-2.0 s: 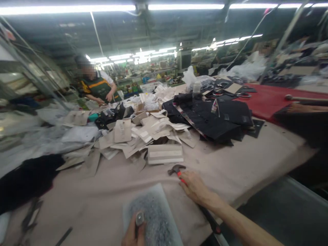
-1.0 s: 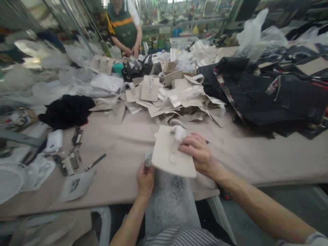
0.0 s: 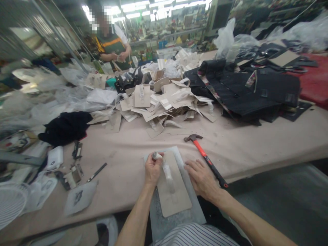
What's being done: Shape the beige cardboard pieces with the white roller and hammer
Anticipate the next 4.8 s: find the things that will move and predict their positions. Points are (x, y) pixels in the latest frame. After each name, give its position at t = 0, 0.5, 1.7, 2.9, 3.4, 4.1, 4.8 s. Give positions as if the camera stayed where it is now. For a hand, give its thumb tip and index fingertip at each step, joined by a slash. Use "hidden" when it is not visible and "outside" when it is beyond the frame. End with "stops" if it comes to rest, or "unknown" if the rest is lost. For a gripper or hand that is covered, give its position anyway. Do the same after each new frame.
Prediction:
claw hammer with red and black handle: (206, 157) (205, 156) (187, 155) (205, 159) stops
white-wrapped metal roller punch: (156, 156) (159, 154) (162, 155) hidden hidden (148, 154) (153, 153)
right hand: (192, 173)/(183, 168) (203, 162)/(202, 156) (184, 156)/(188, 160) (201, 158)/(199, 155) unknown

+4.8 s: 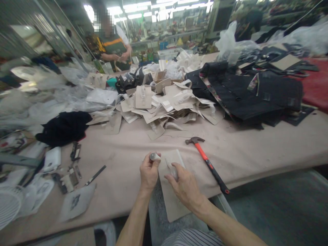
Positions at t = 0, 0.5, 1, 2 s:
claw hammer with red and black handle: (207, 161) (207, 161) (206, 161) (197, 167)
white-wrapped metal roller punch: (154, 157) (163, 159) (162, 159) (166, 161)
beige cardboard piece with handle: (175, 186) (176, 193) stops
left hand: (159, 158)/(158, 154) (167, 159)/(166, 156) (166, 160)/(166, 158) (169, 164)/(170, 162)
right hand: (168, 174)/(170, 164) (169, 179)/(165, 173) (200, 163)/(202, 158) (197, 167)/(201, 172)

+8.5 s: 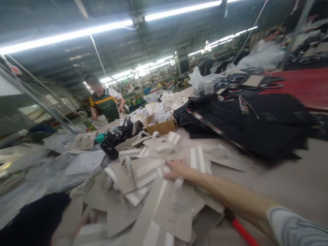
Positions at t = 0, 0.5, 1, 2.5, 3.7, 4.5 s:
claw hammer with red and black handle: (243, 232) (243, 232) (243, 232) outside outside outside
beige cardboard piece with handle: (221, 156) (220, 156) hidden outside outside outside

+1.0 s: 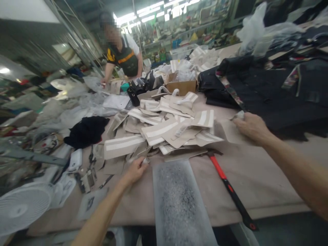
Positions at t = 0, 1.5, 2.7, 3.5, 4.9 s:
claw hammer with red and black handle: (225, 181) (226, 180) (222, 168) (228, 191) (223, 184)
white-wrapped metal roller punch: (145, 161) (163, 175) (167, 178) (167, 180) (164, 173)
left hand: (150, 165)/(151, 165) (167, 177)/(168, 174) (169, 182)/(171, 178) (171, 183)/(171, 178) (169, 175)/(169, 171)

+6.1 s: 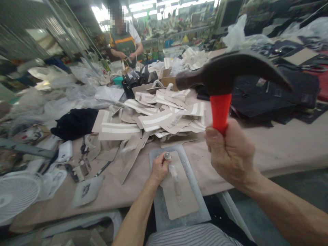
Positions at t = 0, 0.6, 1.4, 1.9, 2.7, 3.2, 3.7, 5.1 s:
claw hammer with red and black handle: (221, 126) (206, 161) (206, 164) (206, 164) (206, 164) (206, 164) (209, 163) (199, 168)
white-wrapped metal roller punch: (168, 157) (167, 159) (156, 162) (154, 162) (151, 162) (165, 157) (167, 156) (171, 160)
beige cardboard piece with handle: (130, 154) (130, 154) (130, 154) (123, 160) (180, 184) (177, 188) (181, 190) (181, 190)
left hand: (169, 160)/(171, 158) (171, 161)/(172, 159) (162, 162)/(161, 161) unknown
right hand: (203, 139)/(202, 143) (201, 158)/(202, 156) unknown

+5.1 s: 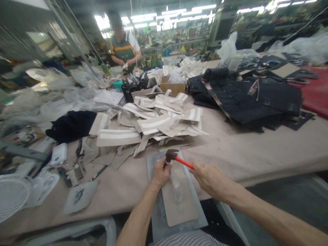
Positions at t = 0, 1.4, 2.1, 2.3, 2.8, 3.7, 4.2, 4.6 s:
claw hammer with red and black handle: (196, 169) (209, 168) (210, 165) (210, 166) (208, 164) (211, 167) (216, 170) (216, 170)
white-wrapped metal roller punch: (168, 162) (162, 157) (166, 159) (167, 158) (170, 159) (171, 161) (153, 158) hidden
beige cardboard piece with handle: (179, 194) (177, 192) (180, 193) (180, 193) (180, 193) (180, 193) (184, 185) hidden
left hand: (170, 164)/(172, 161) (168, 159)/(166, 155) (170, 160)/(170, 158) (170, 160)/(170, 158) (172, 163)/(173, 160) (173, 164)/(174, 161) (157, 157)/(156, 156) unknown
right hand: (191, 167)/(193, 170) (172, 173)/(171, 168) (202, 164)/(205, 161) (206, 166)/(207, 164) (199, 164)/(202, 170) (204, 165)/(206, 163) (182, 167)/(179, 164) (137, 181)/(133, 171)

